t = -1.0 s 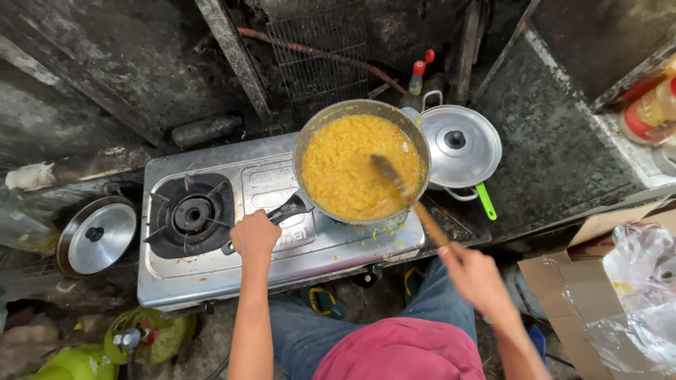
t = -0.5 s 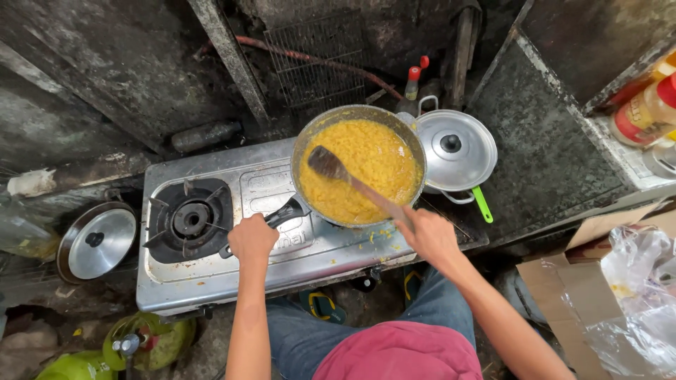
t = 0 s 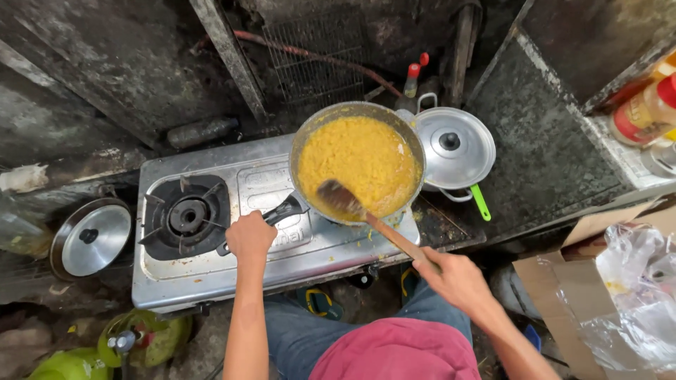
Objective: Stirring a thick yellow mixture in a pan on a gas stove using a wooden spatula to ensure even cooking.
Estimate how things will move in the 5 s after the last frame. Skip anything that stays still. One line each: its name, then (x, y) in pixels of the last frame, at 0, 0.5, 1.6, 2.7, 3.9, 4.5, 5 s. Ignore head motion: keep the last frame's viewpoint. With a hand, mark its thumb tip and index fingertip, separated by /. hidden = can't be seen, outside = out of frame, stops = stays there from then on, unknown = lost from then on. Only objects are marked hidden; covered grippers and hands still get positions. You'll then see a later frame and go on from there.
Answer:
wooden spatula: (380, 226) (379, 195) (396, 204) (411, 208) (461, 162) (415, 217) (392, 207)
right hand: (417, 263)/(422, 251) (402, 237)/(406, 231) (436, 238)/(441, 228) (461, 227)/(462, 204) (511, 181)/(518, 161) (468, 248)/(466, 246) (436, 246)/(437, 241)

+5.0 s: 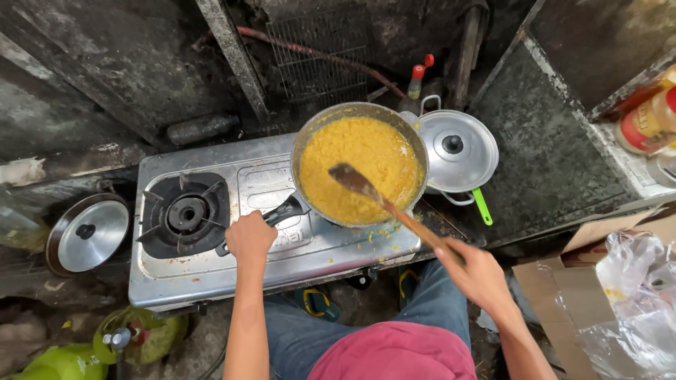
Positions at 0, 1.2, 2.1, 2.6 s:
wooden spatula: (394, 210) (396, 125) (357, 131) (347, 155)
right hand: (438, 250)/(439, 245) (446, 127)/(443, 118) (416, 89)/(407, 97) (373, 119)/(383, 122)

